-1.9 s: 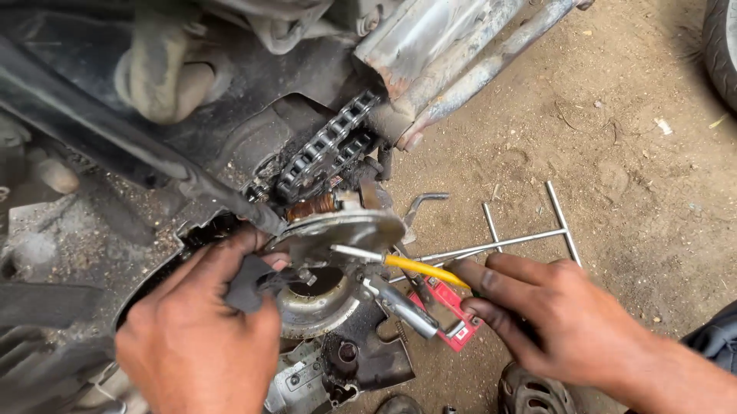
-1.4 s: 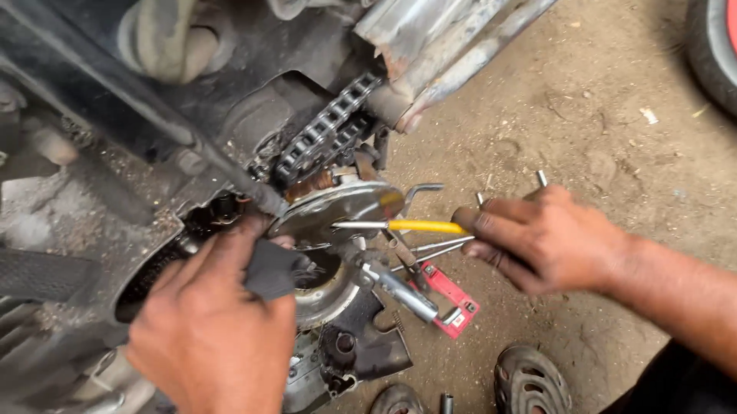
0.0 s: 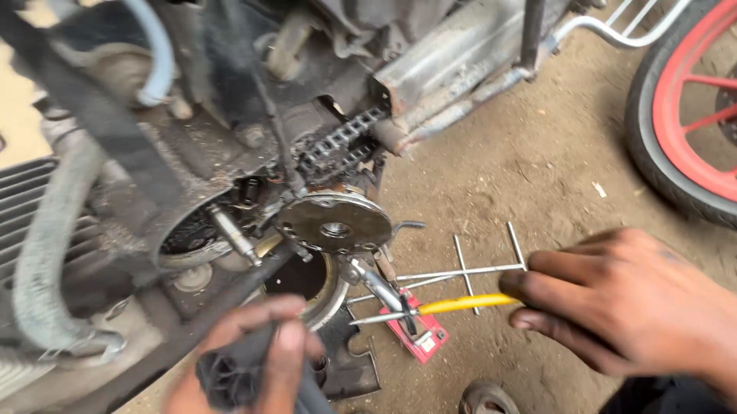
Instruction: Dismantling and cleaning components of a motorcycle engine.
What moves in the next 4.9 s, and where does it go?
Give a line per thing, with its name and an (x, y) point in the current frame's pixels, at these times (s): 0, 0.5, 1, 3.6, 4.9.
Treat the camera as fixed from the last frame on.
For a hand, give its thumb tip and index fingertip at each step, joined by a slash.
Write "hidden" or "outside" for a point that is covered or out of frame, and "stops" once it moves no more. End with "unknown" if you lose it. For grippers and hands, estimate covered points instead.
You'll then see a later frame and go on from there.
yellow screwdriver with green handle: (489, 300) (497, 322) (484, 339) (491, 276) (467, 171)
dark grey cloth rag: (253, 374) (328, 371) (292, 362) hidden hidden
small black oil seal ring: (409, 313) (401, 336) (375, 341) hidden hidden
left hand: (288, 327)/(278, 308) (409, 380)/(387, 315) (375, 357)/(372, 335) unknown
right hand: (527, 331)/(521, 294) (530, 350)/(510, 305) (519, 366)/(504, 318) (529, 281)/(521, 286) (448, 181)/(438, 137)

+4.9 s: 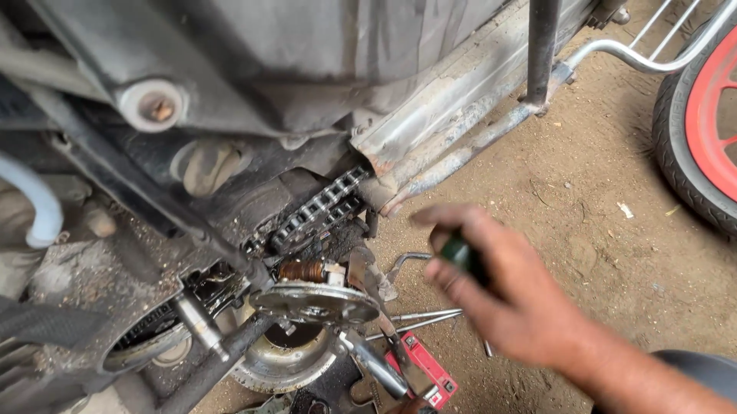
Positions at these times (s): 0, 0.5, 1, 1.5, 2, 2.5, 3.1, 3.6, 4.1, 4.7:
yellow screwdriver with green handle: (458, 255) (394, 272) (363, 270) (429, 367) (353, 294) (421, 314) (323, 271) (320, 263) (430, 255) (338, 283)
round metal stator plate: (314, 304) (307, 305) (305, 309) (303, 326) (297, 335) (307, 321) (299, 327) (302, 328) (297, 334) (297, 334)
right hand: (436, 265)/(423, 215) (344, 300)/(351, 292) (339, 302)/(344, 288) (358, 258)/(368, 277) (335, 324)/(333, 285) (343, 293)/(363, 274) (294, 297)/(311, 288) (294, 297)/(323, 291) (403, 277)/(423, 261) (296, 300)/(308, 288)

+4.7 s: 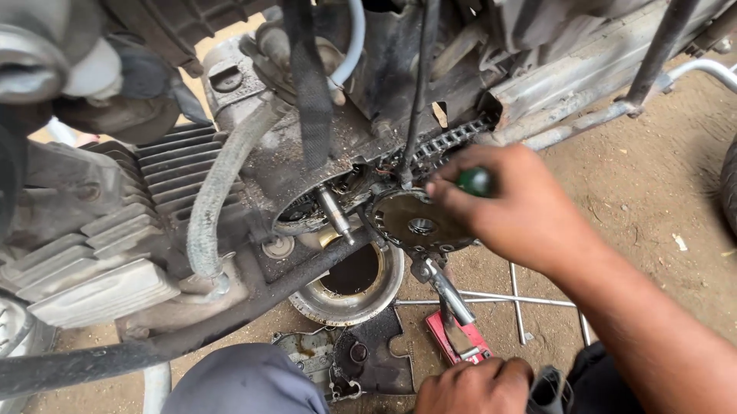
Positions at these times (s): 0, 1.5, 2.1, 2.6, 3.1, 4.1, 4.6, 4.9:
yellow screwdriver with green handle: (474, 183) (462, 171) (437, 161) (545, 191) (524, 181) hidden hidden (499, 273)
dark grey cloth rag: (549, 391) (559, 395) (557, 397) (573, 408) (542, 388) hidden hidden (503, 310)
left hand: (528, 398)/(518, 376) (536, 403)/(515, 381) (535, 406)/(512, 393) outside/(533, 397) (528, 405)/(514, 379) unknown
right hand: (440, 188)/(442, 188) (435, 185)/(434, 178) (420, 197)/(441, 191) (531, 206)/(509, 192) (490, 196)/(481, 179) unknown

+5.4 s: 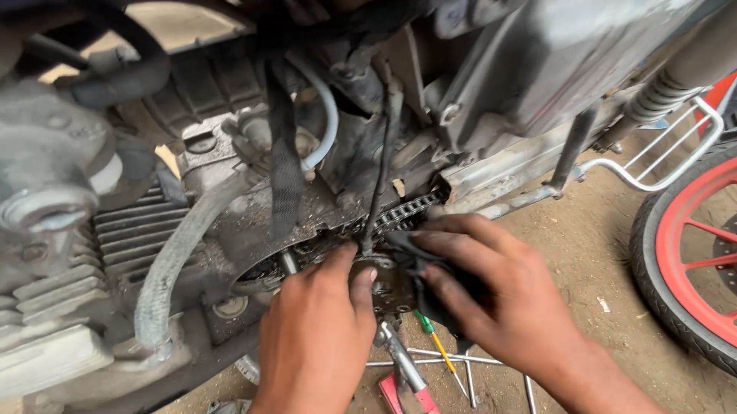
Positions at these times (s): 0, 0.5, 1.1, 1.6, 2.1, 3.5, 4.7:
dark grey cloth rag: (443, 278) (429, 295) (411, 264) (387, 264) (431, 287) (483, 328) (360, 273)
round metal stator plate: (382, 285) (384, 284) (382, 275) (374, 274) (387, 274) (390, 289) (423, 295)
left hand: (368, 270)/(350, 232) (369, 269)/(363, 253) (372, 268)/(362, 261) (354, 290)/(366, 262) (362, 280)/(359, 268) (405, 325)/(392, 311) (352, 290)/(322, 258)
right hand: (434, 272)/(429, 232) (428, 296)/(425, 271) (414, 273)/(406, 248) (407, 284)/(396, 261) (422, 264)/(422, 247) (481, 301)/(488, 284) (448, 320)/(443, 273)

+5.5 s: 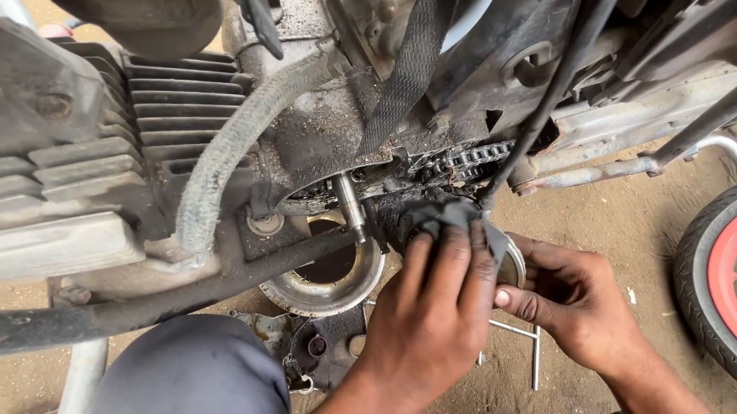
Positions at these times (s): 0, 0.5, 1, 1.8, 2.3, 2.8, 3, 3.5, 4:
dark grey cloth rag: (451, 224) (433, 228) (429, 233) (504, 333) (475, 289) (476, 277) (473, 292) (482, 283) (349, 319)
round metal stator plate: (489, 259) (473, 256) (472, 255) (450, 251) (462, 249) (454, 248) (455, 253) (453, 251) (450, 257)
left hand: (478, 277)/(469, 231) (484, 280)/(460, 238) (441, 288)/(433, 255) (480, 348)/(462, 315) (471, 304)/(467, 259) (454, 304)/(429, 254) (446, 314)/(437, 277) (458, 306)/(434, 276) (338, 317)/(310, 269)
right hand: (500, 294)/(491, 238) (489, 297)/(482, 240) (494, 297)/(487, 243) (488, 285)/(486, 236) (503, 288)/(493, 242) (498, 298)/(491, 244) (497, 294)/(490, 240) (496, 291)/(491, 240) (490, 281)/(482, 240)

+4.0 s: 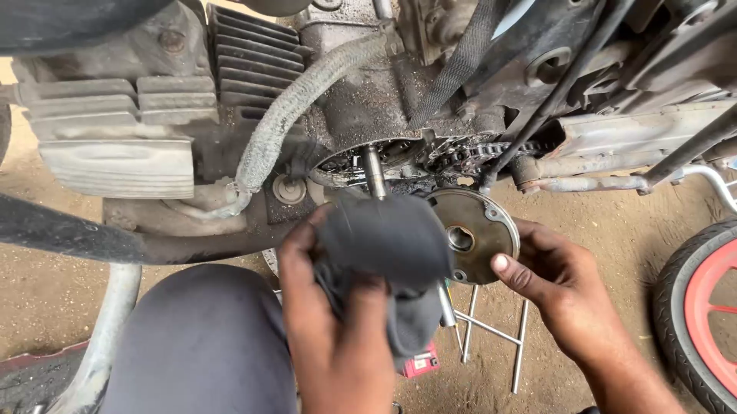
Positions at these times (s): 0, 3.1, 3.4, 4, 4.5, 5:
dark grey cloth rag: (386, 265) (372, 320) (414, 295) (433, 307) (429, 322) (431, 271)
round metal stator plate: (465, 237) (448, 233) (458, 239) (459, 232) (470, 244) (458, 244)
left hand: (379, 258)/(353, 220) (409, 328)/(409, 332) (449, 262)/(436, 233) (483, 372)/(469, 337) (455, 311)/(449, 300) (434, 306)/(450, 256)
right hand: (500, 260)/(493, 228) (492, 246)/(492, 239) (495, 254)/(496, 249) (499, 254)/(498, 249) (510, 257)/(514, 246) (505, 265)/(510, 253)

